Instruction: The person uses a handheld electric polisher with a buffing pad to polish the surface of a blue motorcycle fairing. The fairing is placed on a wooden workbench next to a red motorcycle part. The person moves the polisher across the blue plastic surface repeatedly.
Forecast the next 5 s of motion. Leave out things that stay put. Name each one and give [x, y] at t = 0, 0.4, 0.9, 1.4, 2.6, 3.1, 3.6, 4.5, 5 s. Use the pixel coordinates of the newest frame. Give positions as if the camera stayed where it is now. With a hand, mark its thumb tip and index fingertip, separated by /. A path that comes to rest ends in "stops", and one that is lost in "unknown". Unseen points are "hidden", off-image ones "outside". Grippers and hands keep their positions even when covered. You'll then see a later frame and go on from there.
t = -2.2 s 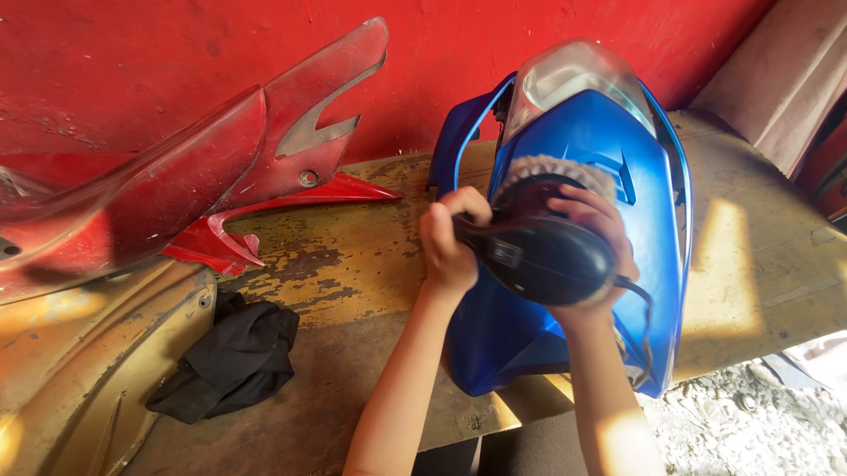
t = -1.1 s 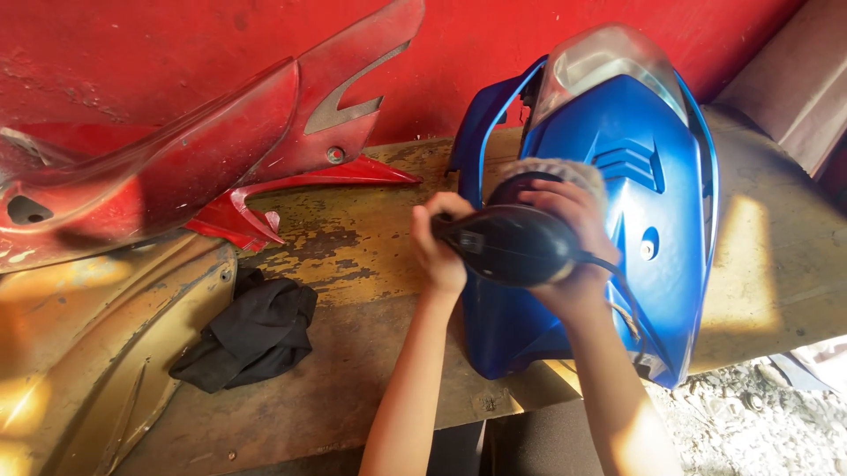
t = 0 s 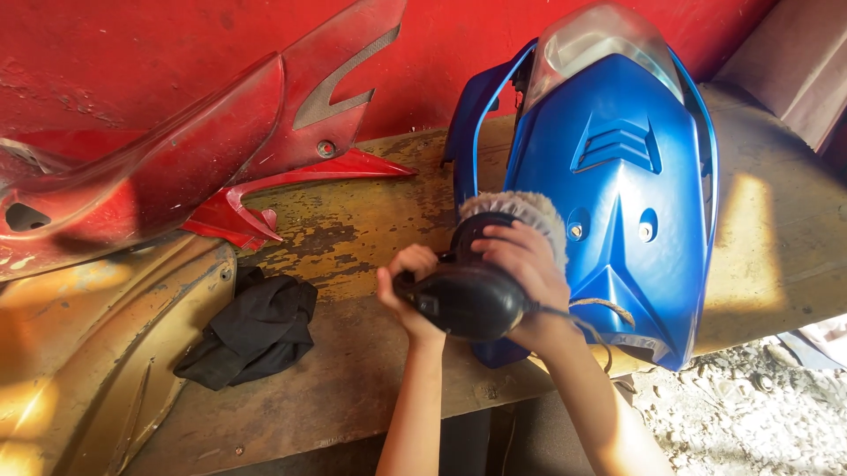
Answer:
black electric polisher with buffing pad: [487, 271] [520, 295] [584, 312] [662, 301] hidden hidden hidden [589, 239] [553, 188]
blue motorcycle fairing: [602, 185] [602, 185] [602, 185] [602, 185] [602, 224] [605, 216] [623, 201] [557, 175] [557, 175]
left hand: [383, 266]/[424, 282] [416, 291]/[452, 307] [482, 305]/[509, 320] [540, 315]/[555, 277] [546, 175]/[534, 178] [552, 128]/[546, 141] [565, 123]/[555, 102] [513, 217]/[521, 238] [457, 168]/[492, 187]
right hand: [475, 286]/[494, 255] [511, 313]/[534, 284] [578, 321]/[609, 301] [640, 329]/[705, 304] unknown

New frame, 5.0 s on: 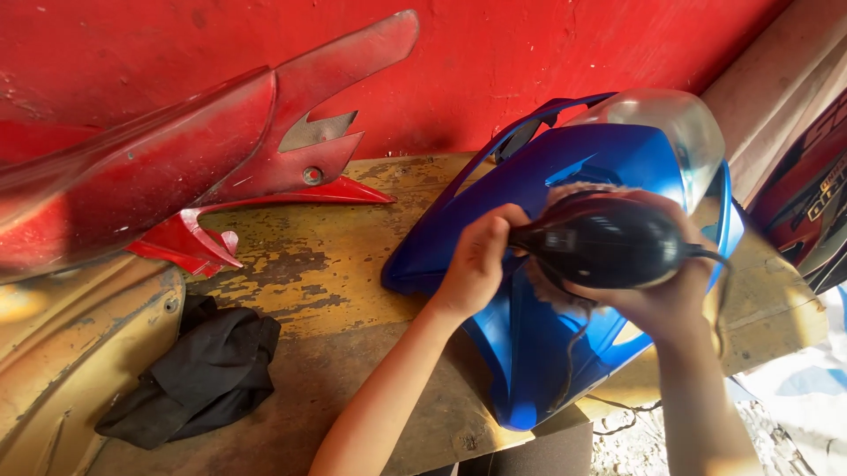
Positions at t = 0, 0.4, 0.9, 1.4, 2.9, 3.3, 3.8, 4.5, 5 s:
black electric polisher with buffing pad: [596, 246] [561, 252] [550, 259] [540, 263] [436, 241] [422, 242] [435, 261] [477, 275] [569, 316]
left hand: [493, 216]/[522, 237] [472, 207]/[493, 240] [455, 216]/[476, 259] [445, 222]/[471, 262] [354, 216]/[382, 249] [339, 225]/[366, 246] [345, 238]/[371, 261] [382, 239]/[416, 256] [470, 265]/[491, 301]
right hand: [565, 280]/[625, 200] [534, 280]/[589, 199] [524, 290]/[577, 211] [506, 288]/[557, 217] [419, 269]/[430, 199] [405, 272]/[415, 205] [425, 290]/[432, 213] [458, 297]/[483, 228] [532, 342]/[593, 271]

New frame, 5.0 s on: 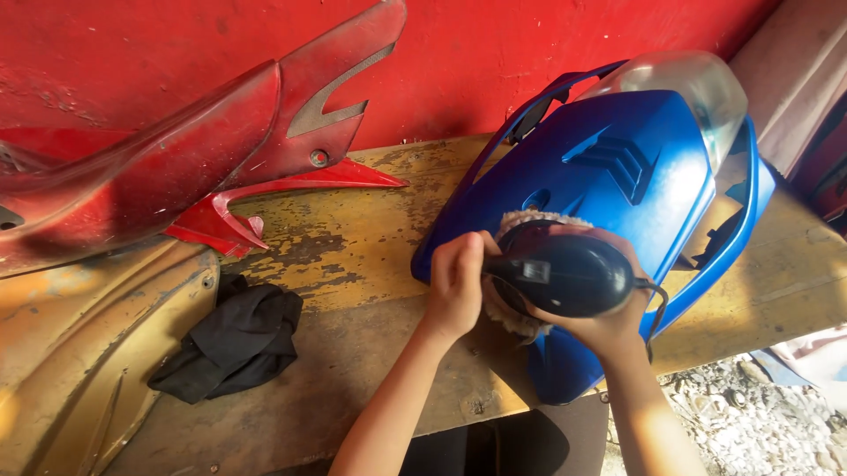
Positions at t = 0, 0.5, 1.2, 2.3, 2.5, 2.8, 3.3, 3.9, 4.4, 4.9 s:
black electric polisher with buffing pad: [556, 272] [570, 281] [581, 311] [636, 372] [626, 368] [636, 375] [618, 388] [595, 382] [594, 387] [585, 383]
left hand: [461, 229]/[485, 264] [457, 304]/[472, 295] [466, 277]/[475, 282] [602, 358]/[582, 368] [597, 359]/[578, 369] [614, 385]/[589, 388] [610, 415]/[590, 418] [591, 425]/[574, 420] [570, 437]/[565, 423] [559, 427]/[553, 416]
right hand: [520, 298]/[575, 228] [537, 289]/[602, 253] [552, 340]/[615, 292] [643, 378]/[649, 379] [646, 391]/[653, 377] [646, 400]/[657, 393] [647, 418]/[647, 416] [652, 432]/[649, 419] [652, 447]/[650, 433] [643, 455]/[638, 425]

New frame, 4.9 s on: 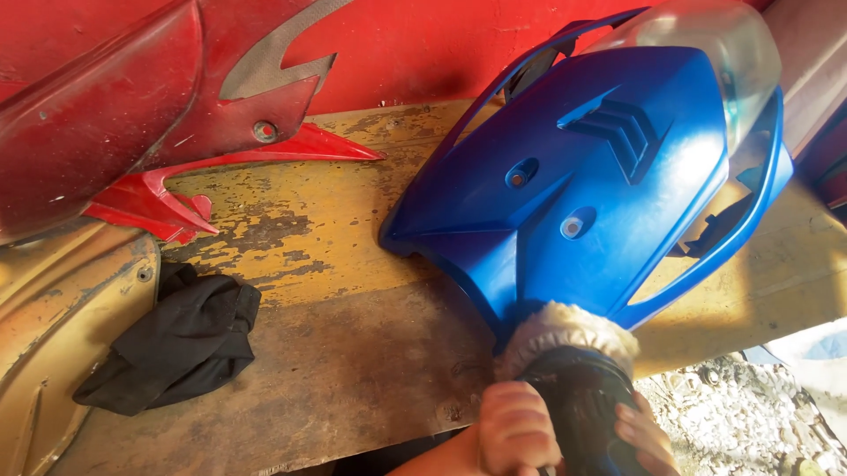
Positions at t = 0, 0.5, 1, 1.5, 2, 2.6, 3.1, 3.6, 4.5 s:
black electric polisher with buffing pad: [580, 397] [584, 392] [575, 387] [580, 388] [573, 385] [623, 392] [651, 402] [678, 411] [720, 441]
left hand: outside/[544, 453] [557, 473]/[552, 456] [535, 453]/[530, 440] [497, 451]/[509, 439] [488, 434]/[503, 429] [620, 453]/[598, 447] outside/[640, 461] outside/[673, 464] outside/[674, 470]
right hand: [633, 467]/[631, 436] [642, 425]/[637, 402] unknown

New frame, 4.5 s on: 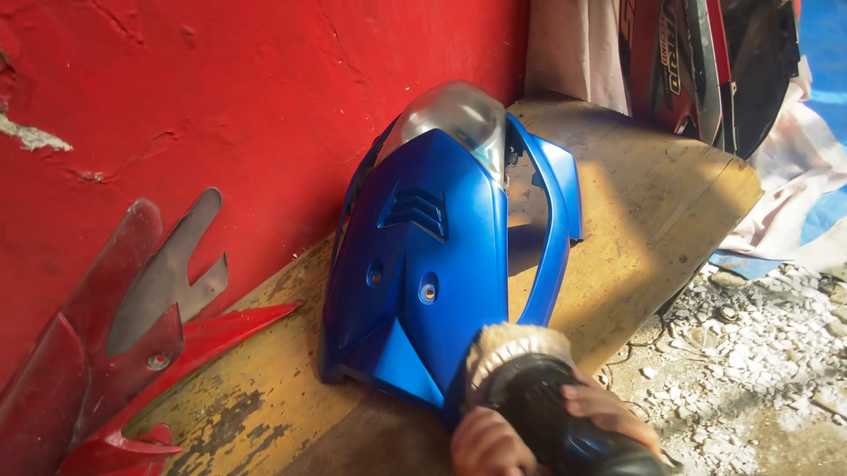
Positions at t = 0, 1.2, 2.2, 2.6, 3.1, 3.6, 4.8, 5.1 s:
black electric polisher with buffing pad: [545, 407] [603, 379] [644, 368] [659, 368] [639, 373] [609, 381] [515, 408] [481, 416]
blue motorcycle fairing: [437, 251] [437, 251] [452, 258] [443, 268] [461, 270] [450, 275] [400, 278] [400, 278]
left hand: [515, 452]/[513, 458] [622, 414]/[592, 424] [426, 394]/[426, 381] [387, 389]/[389, 371] [353, 382]/[362, 364] [347, 388]/[351, 374] outside outside
right hand: [605, 437]/[604, 420] [641, 412]/[669, 393] [684, 375]/[679, 351] [731, 341]/[691, 338] unknown

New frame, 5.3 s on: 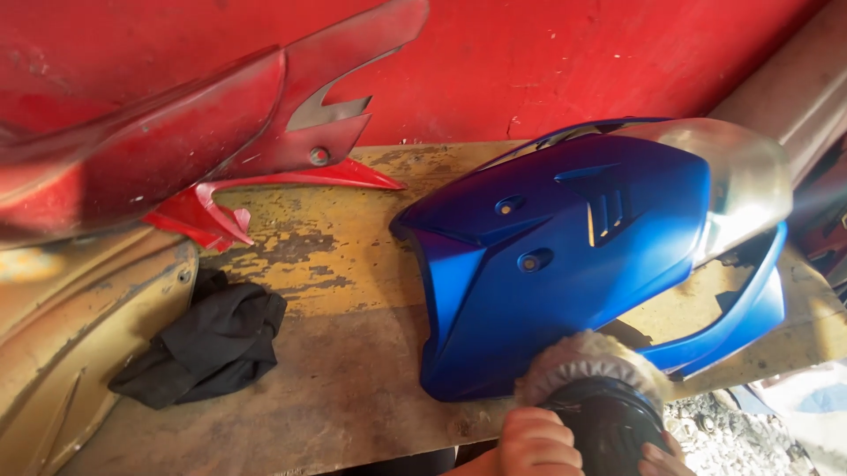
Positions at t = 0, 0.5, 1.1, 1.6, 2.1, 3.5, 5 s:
black electric polisher with buffing pad: [602, 413] [579, 401] [556, 384] [519, 383] [499, 383] [434, 393] [606, 419]
left hand: outside/[568, 465] [508, 472]/[519, 455] [494, 421]/[483, 414] [448, 383]/[447, 385] [427, 384]/[436, 379] [342, 407]/[365, 414] [534, 468]/[510, 443]
right hand: [648, 456]/[646, 436] [643, 452]/[635, 442] [586, 422]/[607, 407] [524, 390]/[546, 366] [515, 384]/[535, 365] [428, 411]/[435, 377] [606, 449]/[623, 445]

